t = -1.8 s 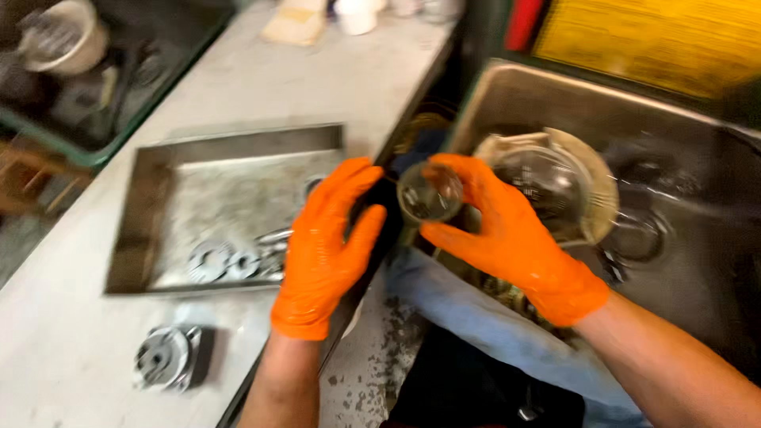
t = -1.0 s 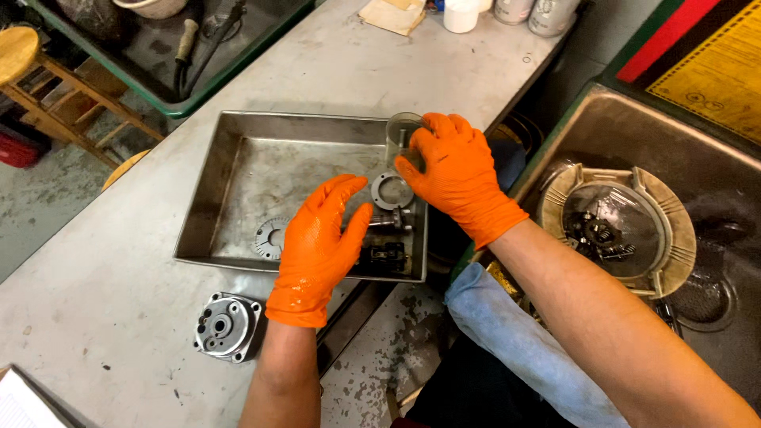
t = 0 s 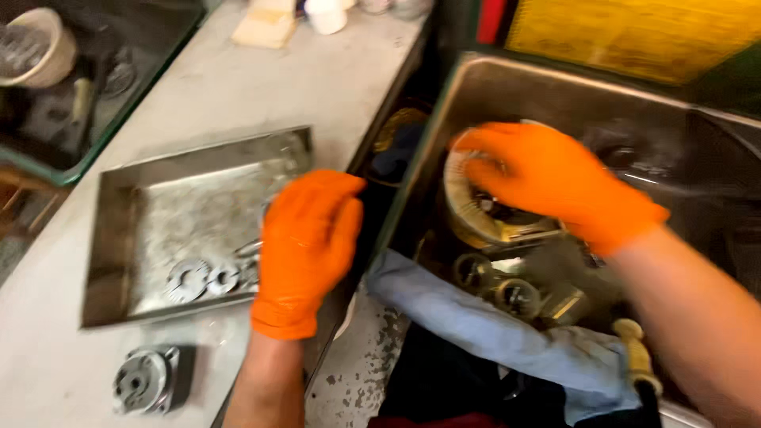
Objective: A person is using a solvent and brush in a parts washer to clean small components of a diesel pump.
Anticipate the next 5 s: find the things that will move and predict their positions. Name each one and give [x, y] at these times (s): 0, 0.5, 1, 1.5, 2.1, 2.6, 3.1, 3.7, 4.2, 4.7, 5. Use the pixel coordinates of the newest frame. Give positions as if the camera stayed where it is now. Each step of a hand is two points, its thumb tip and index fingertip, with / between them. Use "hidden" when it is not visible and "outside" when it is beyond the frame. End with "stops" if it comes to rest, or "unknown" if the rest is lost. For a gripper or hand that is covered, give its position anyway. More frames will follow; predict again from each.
stained blue towel: [499, 335] [499, 335] [471, 319] [517, 336] [504, 331] [504, 325] [502, 322] [548, 321] [561, 299] stops
beige-handled parts washer brush: [636, 354] [622, 359] [664, 375] [702, 345] [702, 345] [702, 345] [702, 345] [702, 345] [702, 345] [728, 366] outside
left hand: [361, 200]/[363, 179] [559, 259]/[542, 256] [613, 376]/[609, 366] [538, 338]/[540, 298] [457, 294]/[447, 276] [469, 314]/[453, 299] [453, 322]/[446, 291] [468, 291]/[477, 260] [463, 288]/[466, 254] outside/[755, 269] outside
right hand: [472, 170]/[468, 148] [633, 358]/[600, 321] [710, 391]/[669, 340] [627, 384]/[636, 376] [612, 384]/[595, 366] [572, 368]/[558, 336] [581, 398]/[559, 339] [576, 375]/[566, 323] [644, 361]/[637, 309] [734, 386]/[741, 337] outside

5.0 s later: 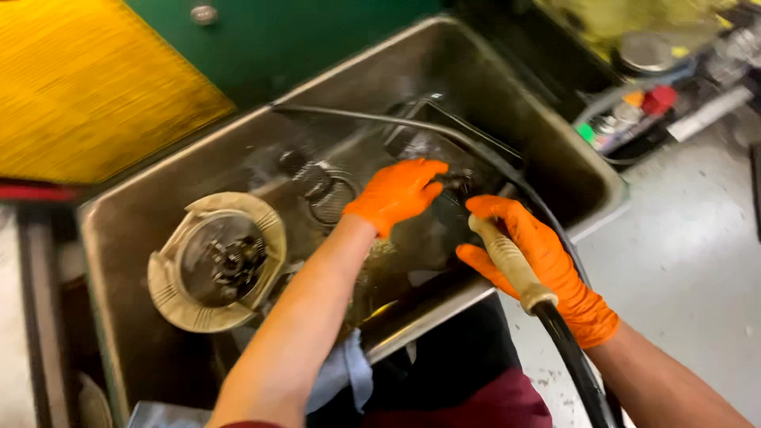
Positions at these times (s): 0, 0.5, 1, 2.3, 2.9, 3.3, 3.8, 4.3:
beige-handled parts washer brush: [505, 256] [551, 259] [475, 256] [443, 266] [409, 276] [430, 266] [433, 273] [436, 286]
small steel shaft: [459, 182] [460, 183] [373, 194] [346, 210] [331, 205] [348, 223] [345, 218] [338, 220]
dark metal gear hub: hidden hidden [385, 197] [348, 214] [333, 209] [341, 209] [345, 210] [338, 212]
left hand: [439, 187]/[443, 172] [458, 166]/[452, 172] [352, 181]/[356, 191] [330, 199]/[356, 202] [305, 196]/[340, 194] [318, 189]/[348, 192] [336, 199]/[346, 191] [327, 189]/[353, 193]
right hand: [465, 252]/[477, 208] [513, 223]/[518, 200] [413, 229]/[421, 201] [376, 228]/[373, 214] [339, 254]/[331, 235] [337, 250]/[339, 238] [361, 237]/[362, 226] [351, 259]/[356, 233]

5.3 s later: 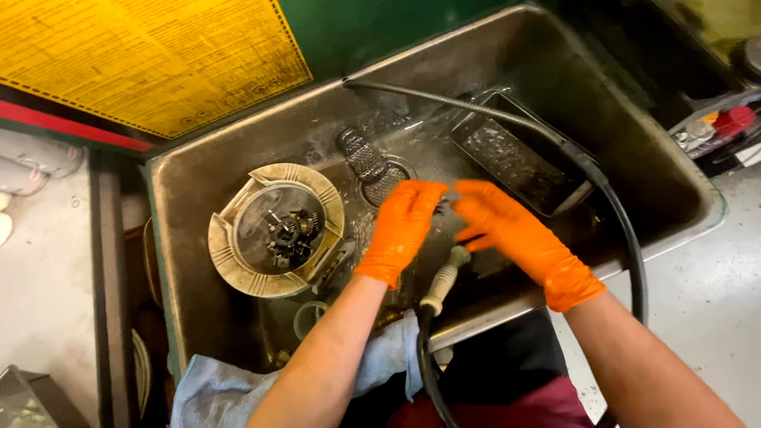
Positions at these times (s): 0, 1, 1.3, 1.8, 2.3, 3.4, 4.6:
small steel shaft: [441, 204] [462, 201] [460, 205] [494, 193] [565, 133] [378, 224] [393, 224]
dark metal gear hub: hidden [473, 196] [477, 204] [501, 195] [602, 129] hidden [413, 212]
left hand: [437, 187]/[439, 187] [439, 186]/[438, 228] [457, 207]/[460, 193] [419, 183]/[420, 168] [304, 167]/[353, 146] [336, 168]/[382, 160] [335, 152]/[376, 160]
right hand: [462, 202]/[456, 187] [466, 198]/[465, 166] [475, 191]/[466, 194] [514, 177]/[494, 176] [590, 102]/[587, 89] [376, 205]/[360, 199] [385, 206]/[384, 187]

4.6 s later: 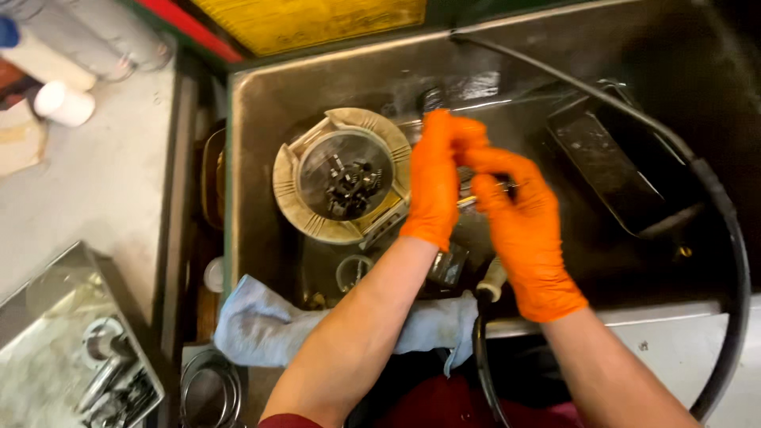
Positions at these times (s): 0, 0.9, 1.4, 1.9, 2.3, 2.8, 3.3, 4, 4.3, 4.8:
light blue microfiber cloth: hidden hidden hidden hidden [205, 134] [166, 136] [353, 246] [434, 222] [441, 236] [475, 194]
small steel shaft: [478, 197] [437, 223] [443, 239] [478, 232] [455, 236] [399, 178] [366, 254] [444, 252] [476, 251] [503, 234]
dark metal gear hub: [504, 190] [452, 203] [454, 216] [494, 208] [469, 211] [410, 165] [378, 210] [463, 229] [499, 237] hidden
left hand: [435, 107]/[473, 126] [199, 276]/[203, 253] [239, 181]/[238, 182] [228, 191]/[226, 201] [198, 135]/[200, 142] [71, 91]/[73, 87] [289, 186]/[332, 206] [376, 247]/[372, 217] [391, 204]/[432, 192] [441, 199]/[472, 191]
right hand: [475, 177]/[480, 156] [427, 204]/[419, 194] [435, 224]/[422, 210] [470, 216]/[456, 204] [450, 219]/[435, 208] [379, 161]/[366, 153] [345, 221]/[337, 207] [419, 266]/[405, 248] [461, 239]/[462, 215] [470, 231]/[458, 212]

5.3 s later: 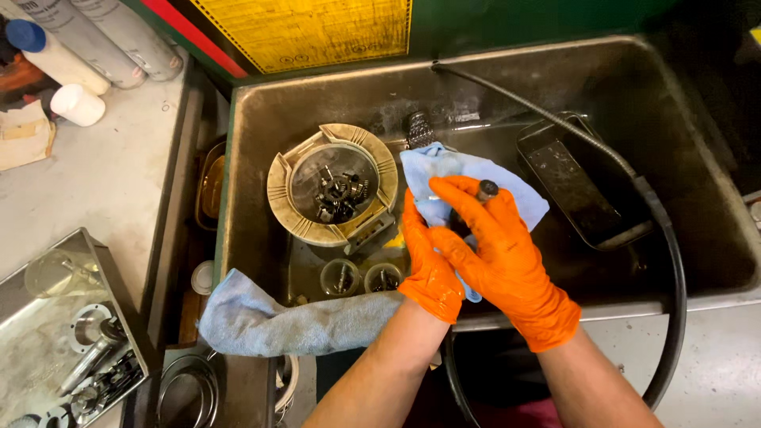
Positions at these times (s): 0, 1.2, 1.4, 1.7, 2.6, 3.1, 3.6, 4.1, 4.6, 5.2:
light blue microfiber cloth: [464, 184] [432, 193] [425, 192] [322, 180] [140, 163] [62, 139] [90, 200] stops
small steel shaft: [483, 194] [481, 201] [477, 205] [477, 212] [465, 216] [465, 218] [446, 196] [467, 185] [483, 192] [484, 185]
dark metal gear hub: hidden [486, 213] [482, 211] [482, 222] [469, 218] [473, 222] [458, 208] [453, 205] [443, 205] [459, 211]
left hand: [439, 181]/[456, 179] [422, 170]/[433, 167] [404, 172]/[427, 170] [284, 168]/[314, 161] [82, 163]/[103, 144] [61, 155]/[46, 128] [327, 156]/[351, 152] [447, 176]/[460, 177] [445, 181]/[456, 182] [449, 174]/[472, 190]
right hand: [438, 227]/[440, 184] [526, 180]/[487, 170] [507, 182]/[481, 172] [486, 187]/[473, 177] [456, 191]/[452, 184] [463, 199]/[450, 185] [439, 186]/[425, 167] [461, 204]/[445, 152] [476, 211]/[471, 146] [477, 182]/[476, 154]

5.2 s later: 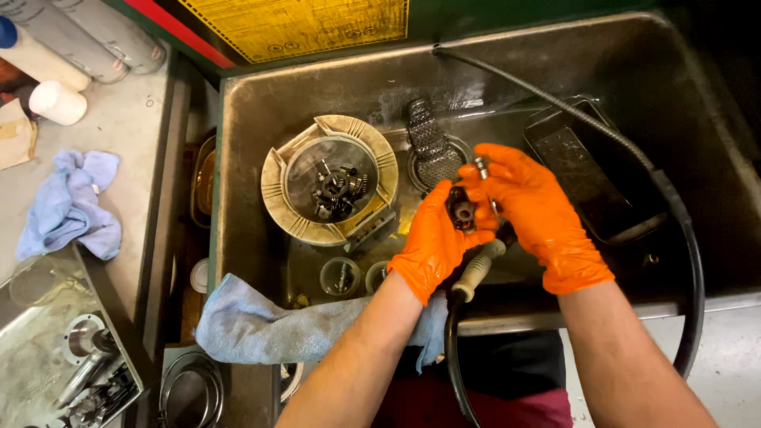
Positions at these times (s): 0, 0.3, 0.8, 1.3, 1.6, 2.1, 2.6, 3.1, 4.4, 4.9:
beige-handled parts washer brush: [478, 269] [478, 269] [478, 269] [478, 269] [478, 269] [512, 248] [533, 255] [538, 252] [529, 275] [564, 251]
small steel shaft: [487, 185] [547, 181] [618, 217] [603, 208] [519, 196] [436, 174] [456, 173] [462, 176] [464, 170] [452, 175]
dark metal gear hub: [461, 210] [487, 202] hidden hidden hidden hidden hidden hidden hidden hidden
left hand: [450, 171]/[475, 187] [490, 171]/[507, 176] [581, 200]/[586, 183] [590, 173]/[592, 176] [514, 181]/[517, 182] [419, 177]/[432, 166] [423, 171]/[440, 168] [441, 179]/[456, 170] [441, 181]/[446, 152] [427, 176]/[434, 149]
right hand: [480, 182]/[479, 151] [547, 179]/[546, 140] [611, 231]/[620, 203] [611, 224]/[607, 207] [554, 206]/[551, 169] [480, 233]/[473, 213] [499, 184]/[498, 164] [468, 200]/[470, 183] [479, 215]/[483, 190] [497, 208]/[504, 182]

